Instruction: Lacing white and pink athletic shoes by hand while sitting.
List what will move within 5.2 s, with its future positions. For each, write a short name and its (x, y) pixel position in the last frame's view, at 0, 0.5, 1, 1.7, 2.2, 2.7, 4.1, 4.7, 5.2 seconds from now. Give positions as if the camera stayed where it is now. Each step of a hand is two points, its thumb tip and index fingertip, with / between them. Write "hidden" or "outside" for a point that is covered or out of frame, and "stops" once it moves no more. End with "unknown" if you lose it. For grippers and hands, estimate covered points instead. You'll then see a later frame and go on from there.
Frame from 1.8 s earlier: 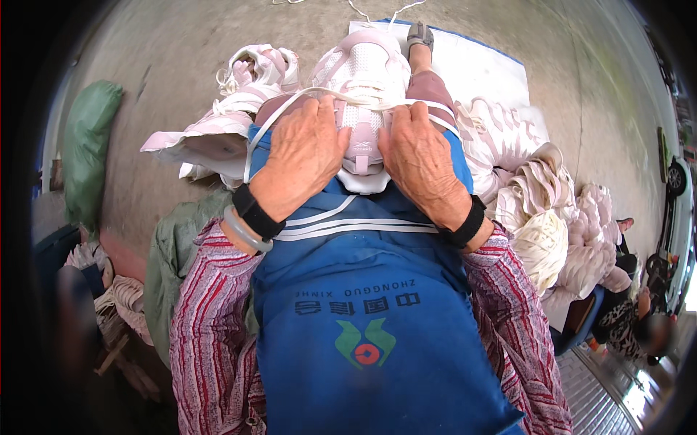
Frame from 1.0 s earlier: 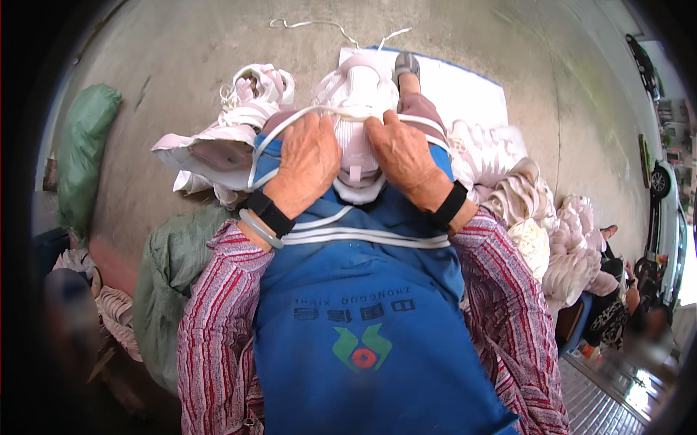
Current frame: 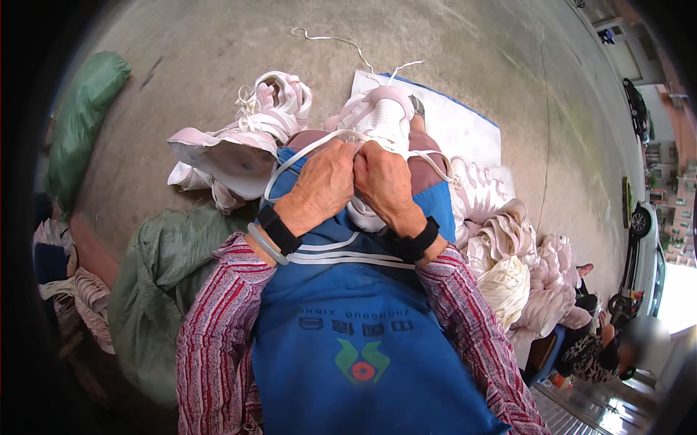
white and pink shoe upper: (375, 141) (382, 150) (386, 158) (386, 154) (385, 153) (390, 150) (386, 151) stops
flat white shoelace: (376, 139) (381, 145) (393, 153) (397, 151) (381, 147) (385, 146) (379, 145) (385, 148) (395, 151)
left hand: (350, 162)/(354, 150) (358, 199)/(370, 186) (473, 320)/(487, 310) (490, 402)/(503, 394) (345, 167)/(336, 176) (367, 149)/(361, 142) (350, 143)/(347, 147) (346, 152)/(340, 148) (387, 164)/(396, 195)
right hand: (358, 157)/(364, 160) (390, 220)/(393, 228) (449, 208)/(438, 206) (375, 180)/(360, 198) (377, 233)/(387, 239) (360, 222)/(370, 228) (366, 223)/(378, 230) (413, 230)/(408, 237) (340, 358)/(320, 327)

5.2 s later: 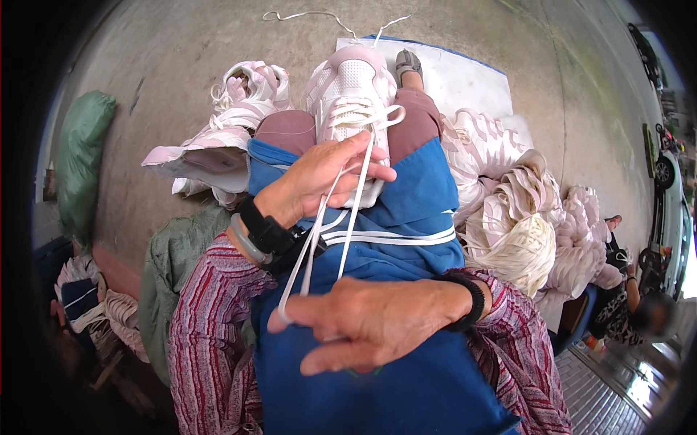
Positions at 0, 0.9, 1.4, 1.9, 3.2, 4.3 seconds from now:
flat white shoelace: (355, 116) (347, 115) (347, 112) (347, 115) (364, 139) (345, 117)
left hand: (362, 131)/(380, 164) (330, 273)/(325, 279) (320, 282)/(310, 286) (289, 288)/(275, 298) (86, 238)/(93, 224) (317, 156)/(319, 157)
right hand: (307, 361)/(294, 325) (367, 132)/(371, 125) (363, 123)/(367, 119) (375, 115)/(381, 125) (644, 135)/(631, 120) (382, 169)/(381, 194)

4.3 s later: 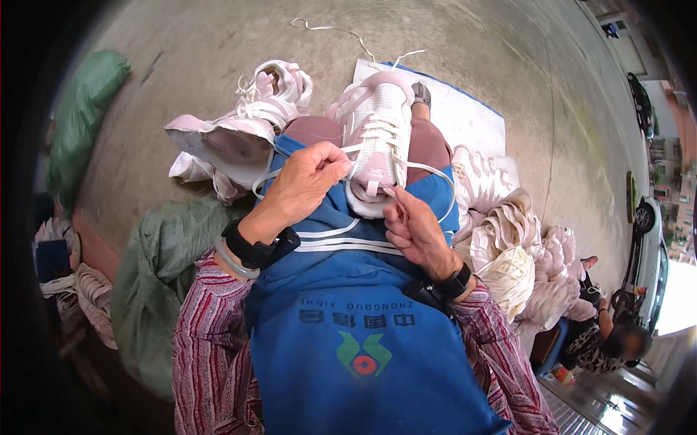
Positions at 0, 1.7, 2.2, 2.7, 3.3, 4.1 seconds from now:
left hand: (348, 166)/(346, 167) (356, 160)/(357, 157) (363, 156)/(359, 151) (367, 142)/(362, 133) (354, 185)/(361, 189) (364, 193)/(378, 209)
right hand: (398, 188)/(395, 211) (376, 188)/(383, 219) (376, 185)/(378, 210) (376, 186)/(383, 215) (391, 157)/(393, 156) (445, 160)/(444, 160)

